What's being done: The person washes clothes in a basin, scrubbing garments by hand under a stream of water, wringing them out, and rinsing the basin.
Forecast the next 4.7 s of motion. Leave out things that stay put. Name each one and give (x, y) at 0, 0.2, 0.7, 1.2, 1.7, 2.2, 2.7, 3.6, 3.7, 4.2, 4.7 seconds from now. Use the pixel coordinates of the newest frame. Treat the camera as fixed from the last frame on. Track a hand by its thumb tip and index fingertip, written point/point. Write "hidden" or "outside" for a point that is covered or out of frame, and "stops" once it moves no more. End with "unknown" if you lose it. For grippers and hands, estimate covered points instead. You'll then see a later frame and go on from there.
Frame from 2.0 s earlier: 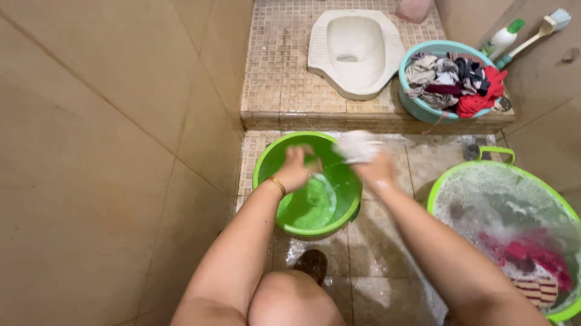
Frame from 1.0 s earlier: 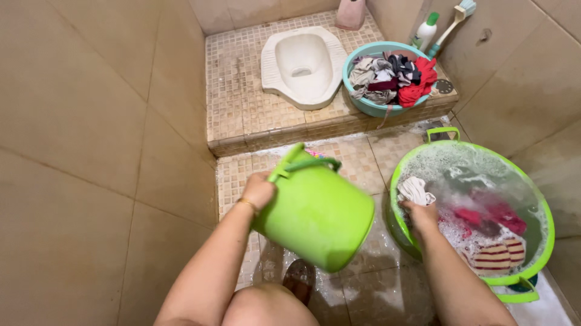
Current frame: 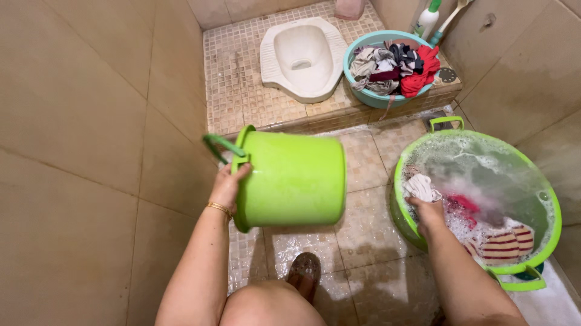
green plastic bucket: (289, 179) (273, 190) (249, 187) (257, 195) (245, 183) stops
small white garment: (421, 188) (420, 188) (418, 195) (424, 198) (438, 198) (457, 177) (466, 177) (496, 172) (474, 187) (562, 148) (486, 185)
left hand: (245, 174)/(246, 166) (262, 180)/(256, 173) (265, 215)/(264, 211) (303, 213)/(283, 220) (371, 207)/(372, 198) (435, 186)/(425, 185) (434, 189)/(439, 192) (440, 197)/(437, 184) (437, 205)/(434, 190) (466, 145)/(474, 140) (452, 204)/(447, 197)
right hand: (408, 199)/(417, 191) (407, 199)/(423, 189) (426, 189)/(440, 193) (428, 190)/(432, 192) (455, 199)/(448, 182) (439, 192)/(440, 184) (453, 200)/(453, 192) (480, 180)/(481, 162) (454, 203)/(458, 181) (514, 173)/(505, 161) (466, 204)/(463, 194)

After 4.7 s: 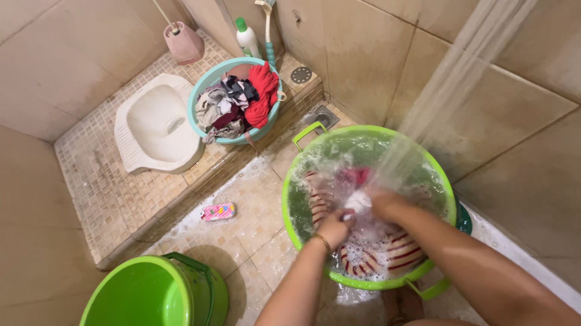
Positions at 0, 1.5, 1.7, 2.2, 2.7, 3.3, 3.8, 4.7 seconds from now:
green plastic bucket: (152, 294) (152, 294) (172, 301) (196, 297) (232, 270) (428, 147) (415, 158) (415, 165)
small white garment: (357, 205) (331, 270) stops
left hand: (354, 221)/(351, 212) (148, 313)/(154, 312) outside outside/(106, 323) (93, 300)/(96, 277) (265, 279)/(270, 255) (297, 266)/(302, 251) (297, 267)/(302, 247)
right hand: (369, 211)/(364, 200) (235, 315)/(212, 295) outside outside outside (431, 232)/(439, 210) (425, 232)/(424, 212) (426, 239)/(421, 217)

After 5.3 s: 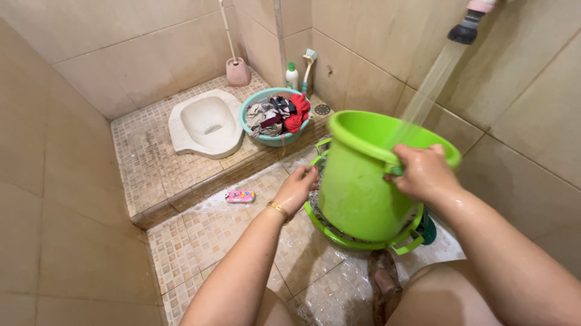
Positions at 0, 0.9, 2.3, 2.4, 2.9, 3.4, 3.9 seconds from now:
green plastic bucket: (381, 174) (379, 152) (360, 157) (362, 157) (383, 191) (405, 181) (405, 190)
left hand: (317, 173)/(319, 171) (339, 187)/(325, 174) (330, 218)/(326, 215) (325, 214)/(322, 211) (268, 173)/(300, 164) (250, 161)/(307, 148) (260, 160)/(316, 153)
right hand: (390, 176)/(398, 162) (375, 200)/(366, 196) (335, 248)/(329, 231) (338, 243)/(336, 226) (394, 205)/(372, 186) (414, 189)/(397, 171) (409, 191)/(400, 175)

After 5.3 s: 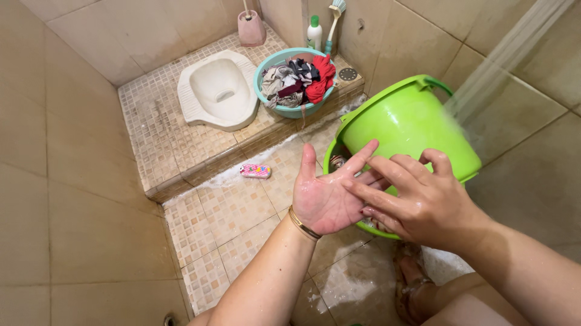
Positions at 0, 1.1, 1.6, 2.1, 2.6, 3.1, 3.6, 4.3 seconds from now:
green plastic bucket: (409, 131) (409, 131) (409, 131) (409, 131) (409, 131) (402, 148) (432, 165) (436, 185)
left hand: (302, 142)/(379, 142) (306, 144)/(379, 145) (307, 147)/(378, 147) (307, 148)/(374, 148) (311, 146)/(376, 145) (316, 155)/(332, 163) (330, 150)/(338, 150) (346, 151)/(357, 155)
right hand: (366, 211)/(347, 182) (370, 212)/(352, 183) (369, 210)/(347, 185) (368, 216)/(347, 190) (368, 214)/(350, 189) (390, 117)/(388, 89) (431, 158)/(461, 149) (434, 168)/(474, 164)

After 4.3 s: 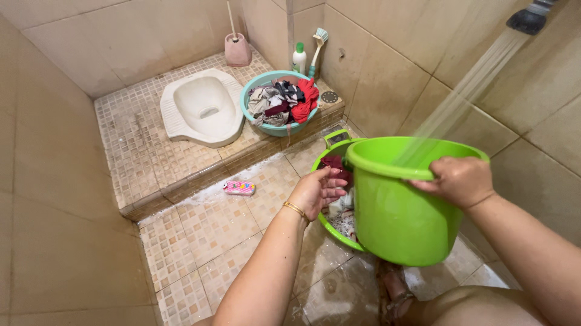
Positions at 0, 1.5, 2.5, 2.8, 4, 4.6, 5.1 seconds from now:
green plastic bucket: (411, 199) (386, 198) (382, 195) (365, 216) (414, 181) stops
left hand: (327, 168)/(338, 173) (310, 204)/(317, 202) (333, 231)/(332, 221) (292, 200)/(302, 207) (302, 189)/(309, 186) (302, 191)/(307, 189) (303, 195)/(308, 194)
right hand: (408, 184)/(442, 180) (380, 241)/(392, 207) (328, 256)/(321, 219) (350, 196)/(360, 166) (429, 152)/(467, 166) (423, 151)/(461, 162) (422, 151)/(462, 162)

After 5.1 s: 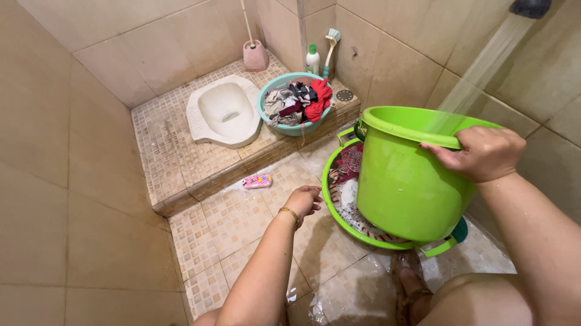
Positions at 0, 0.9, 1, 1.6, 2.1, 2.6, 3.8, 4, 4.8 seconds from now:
green plastic bucket: (422, 172) (368, 186) (342, 197) (270, 231) (273, 210) (382, 160) (400, 122) (400, 111) (388, 107)
left hand: (317, 191)/(321, 190) (266, 187)/(272, 188) (242, 181)/(249, 182) (176, 169)/(183, 160) (167, 164)/(175, 154) (233, 165)/(241, 158) (371, 138)/(350, 120) (379, 137)/(339, 120) (385, 150)/(343, 124)
right hand: (427, 144)/(468, 154) (383, 152)/(413, 152) (363, 159)/(386, 155) (306, 167)/(324, 187) (340, 149)/(341, 172) (440, 117)/(440, 126) (461, 121)/(483, 119) (449, 130)/(444, 130) (428, 147)/(431, 133)

